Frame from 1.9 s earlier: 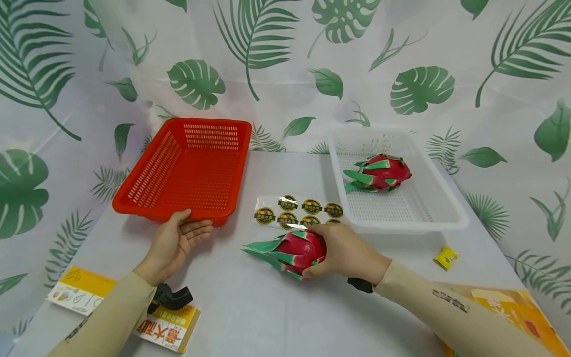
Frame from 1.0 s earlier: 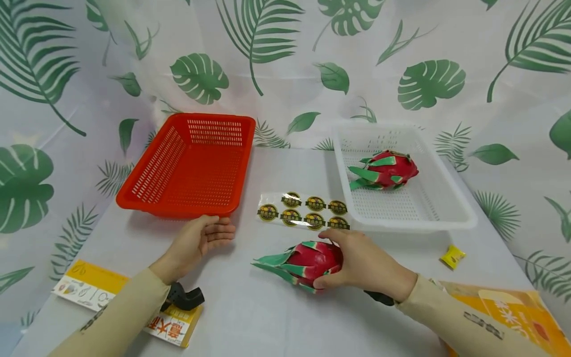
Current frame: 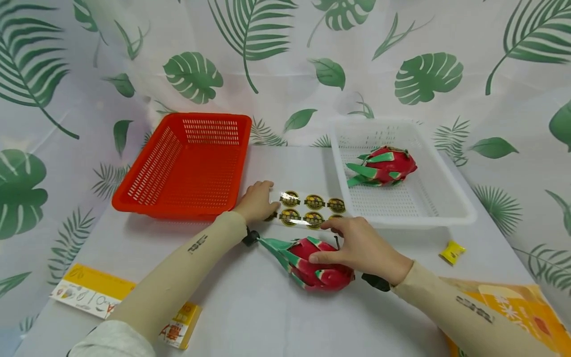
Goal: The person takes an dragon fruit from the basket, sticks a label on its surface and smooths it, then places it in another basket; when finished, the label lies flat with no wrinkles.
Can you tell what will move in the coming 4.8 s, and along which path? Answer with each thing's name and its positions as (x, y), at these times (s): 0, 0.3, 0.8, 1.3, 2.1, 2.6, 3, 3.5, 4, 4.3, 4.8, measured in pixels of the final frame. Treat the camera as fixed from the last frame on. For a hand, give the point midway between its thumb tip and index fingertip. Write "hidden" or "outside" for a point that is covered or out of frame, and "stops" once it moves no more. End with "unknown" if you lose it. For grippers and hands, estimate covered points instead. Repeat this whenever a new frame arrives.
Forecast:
round gold and black label: (289, 198) (289, 198) (289, 198) (283, 206) (283, 204) (283, 202) (291, 208) (306, 220) (318, 231) (325, 241) (334, 251)
left hand: (286, 194) (288, 197) (287, 205) (286, 202) (284, 199) (281, 197) (281, 197) (291, 199) (322, 227) (325, 237) (330, 248)
right hand: (323, 242) (316, 228) (307, 200) (300, 200) (299, 201) (301, 200) (309, 205) (323, 212) (334, 223) (340, 232) (355, 251)

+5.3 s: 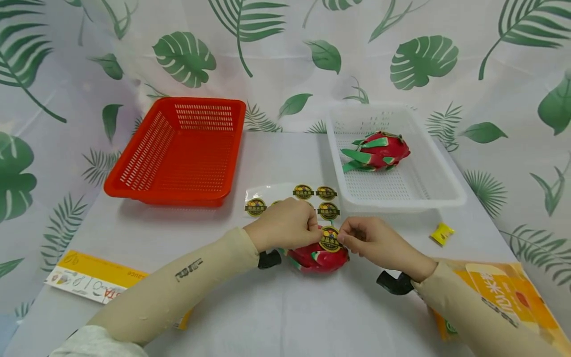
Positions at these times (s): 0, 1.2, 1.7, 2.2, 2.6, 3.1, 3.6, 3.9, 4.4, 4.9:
red dragon fruit with green tips: (315, 251) (315, 251) (315, 251) (315, 251) (316, 251) (318, 250) (327, 212) (352, 174) (396, 165) hidden
round gold and black label: (330, 239) (331, 241) (326, 241) (328, 243) (329, 243) (331, 242) (336, 198) (362, 159) (412, 151) hidden
left hand: (322, 237) (324, 241) (319, 243) (324, 235) (325, 244) (328, 249) (337, 209) (359, 173) (406, 162) unknown
right hand: (349, 242) (343, 236) (347, 242) (387, 218) (425, 204) stops

